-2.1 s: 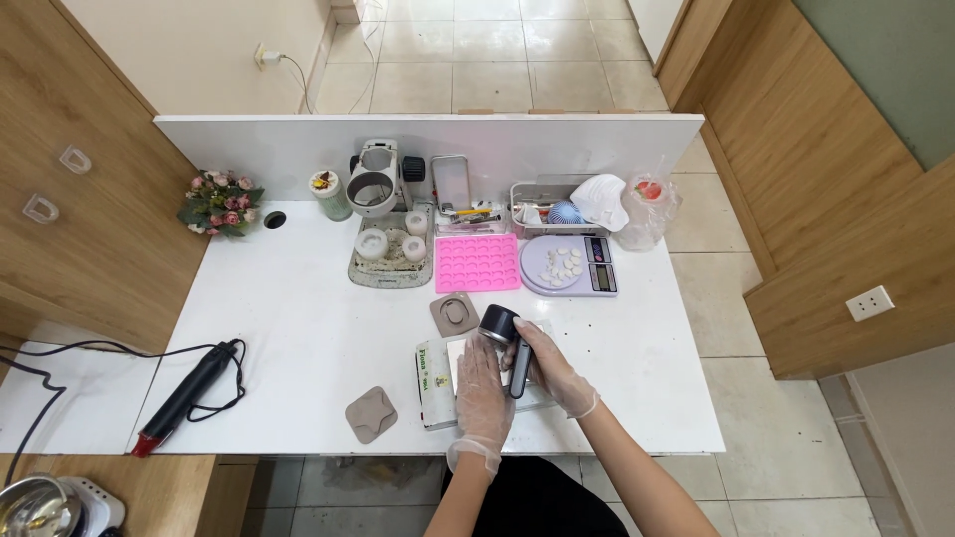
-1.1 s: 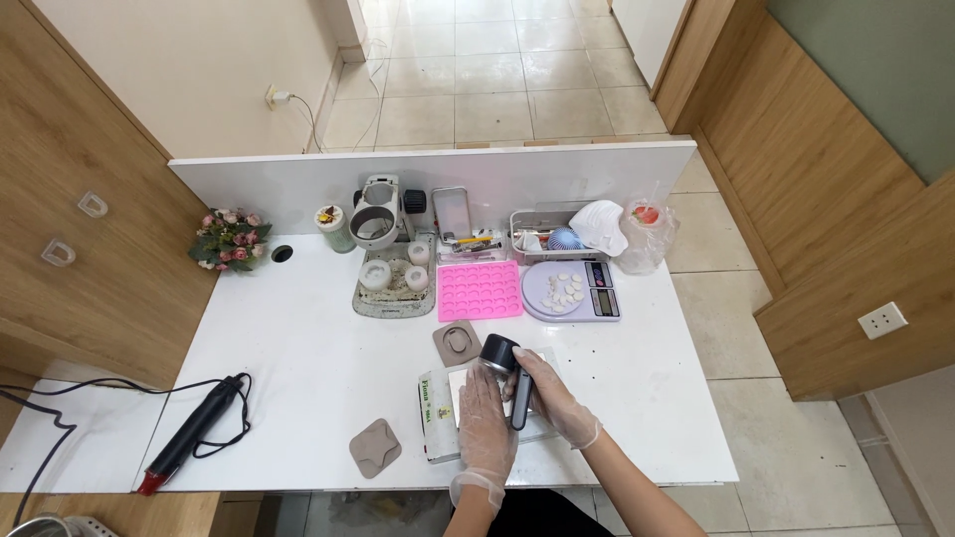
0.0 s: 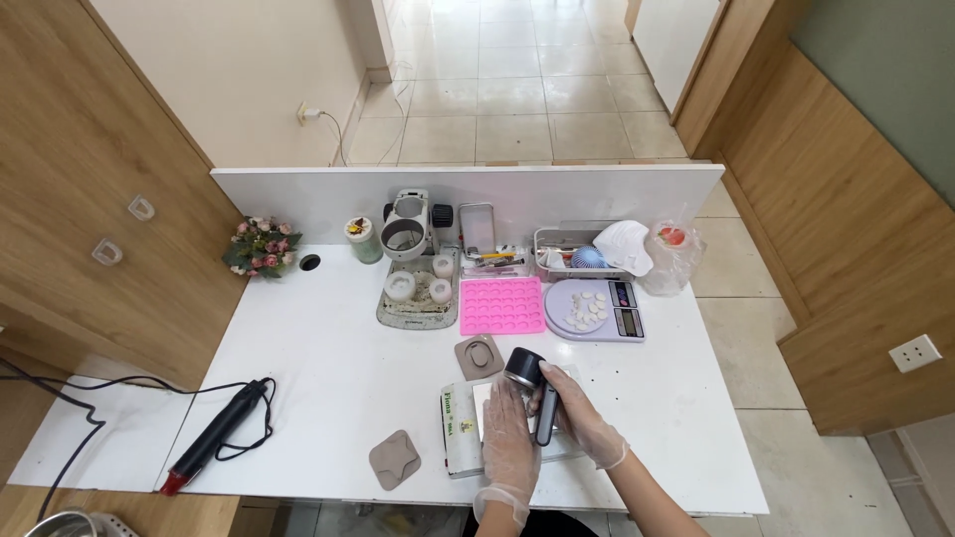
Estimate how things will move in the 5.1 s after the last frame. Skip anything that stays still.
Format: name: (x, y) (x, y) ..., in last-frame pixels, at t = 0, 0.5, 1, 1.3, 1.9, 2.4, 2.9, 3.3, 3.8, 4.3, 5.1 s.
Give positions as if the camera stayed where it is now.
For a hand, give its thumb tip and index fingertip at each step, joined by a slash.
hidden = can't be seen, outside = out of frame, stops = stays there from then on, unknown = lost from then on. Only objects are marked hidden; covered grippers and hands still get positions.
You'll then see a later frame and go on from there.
left hand: (524, 432)/(508, 386) (530, 440)/(508, 386) (529, 445)/(505, 390) (529, 444)/(503, 390) (527, 445)/(498, 391) (536, 450)/(501, 391) (527, 444)/(504, 390) (540, 448)/(510, 391) (531, 439)/(511, 391) (528, 437)/(509, 389) (537, 440)/(511, 389)

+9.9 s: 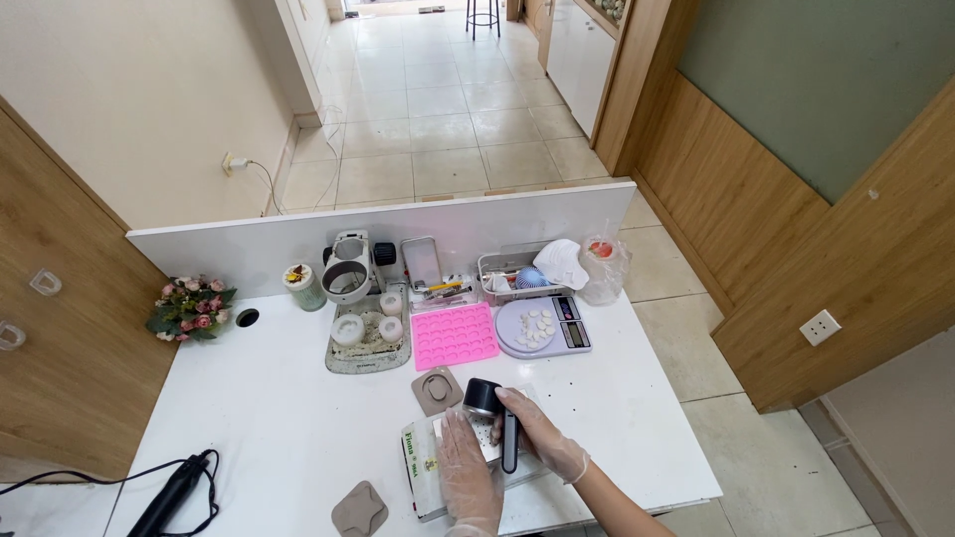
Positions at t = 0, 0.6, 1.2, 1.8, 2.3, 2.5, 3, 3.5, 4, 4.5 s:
black and grey handheld device: (495, 413) (497, 414) (497, 411) (497, 406) (505, 418) (508, 422) (504, 399) stops
white star-shaped piece: hidden hidden hidden hidden hidden hidden (467, 429) (461, 420) (438, 416) (451, 432)
left hand: (495, 471)/(456, 416) (501, 475)/(461, 416) (496, 474)/(463, 417) (503, 472)/(456, 414) (496, 475)/(464, 426) (499, 480)/(463, 427) (495, 444)/(438, 414) (479, 427)/(443, 390) (429, 407)/(431, 396) (431, 410)/(457, 418)
right hand: (502, 390)/(493, 404) (506, 390)/(496, 402) (506, 390)/(495, 400) (505, 384)/(495, 394) (514, 398)/(504, 410) (518, 401)/(509, 415) (518, 382)/(506, 396) stops

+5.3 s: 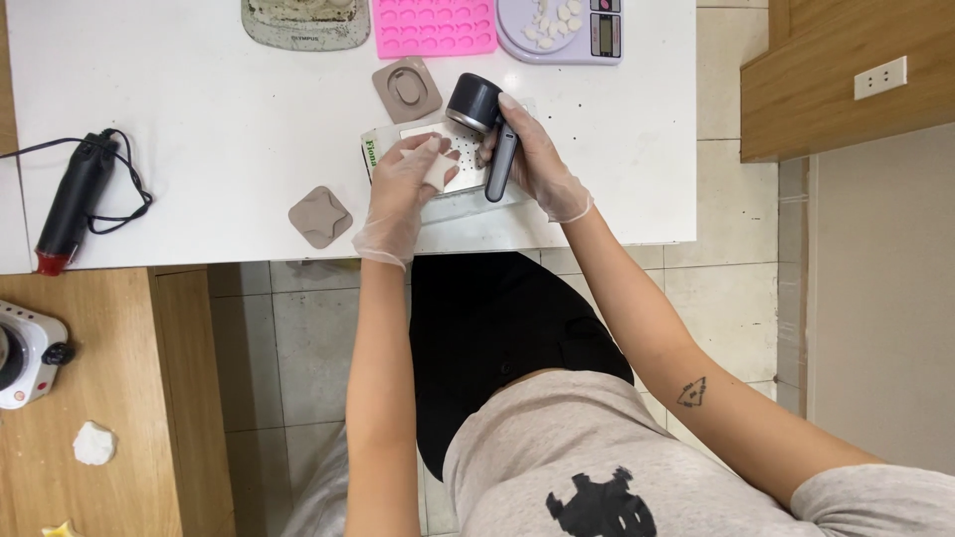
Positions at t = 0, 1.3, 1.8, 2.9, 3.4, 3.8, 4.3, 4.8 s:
white star-shaped piece: (434, 161) (450, 164) (452, 163) (453, 162) (447, 154) (451, 158) (454, 160) (451, 152)

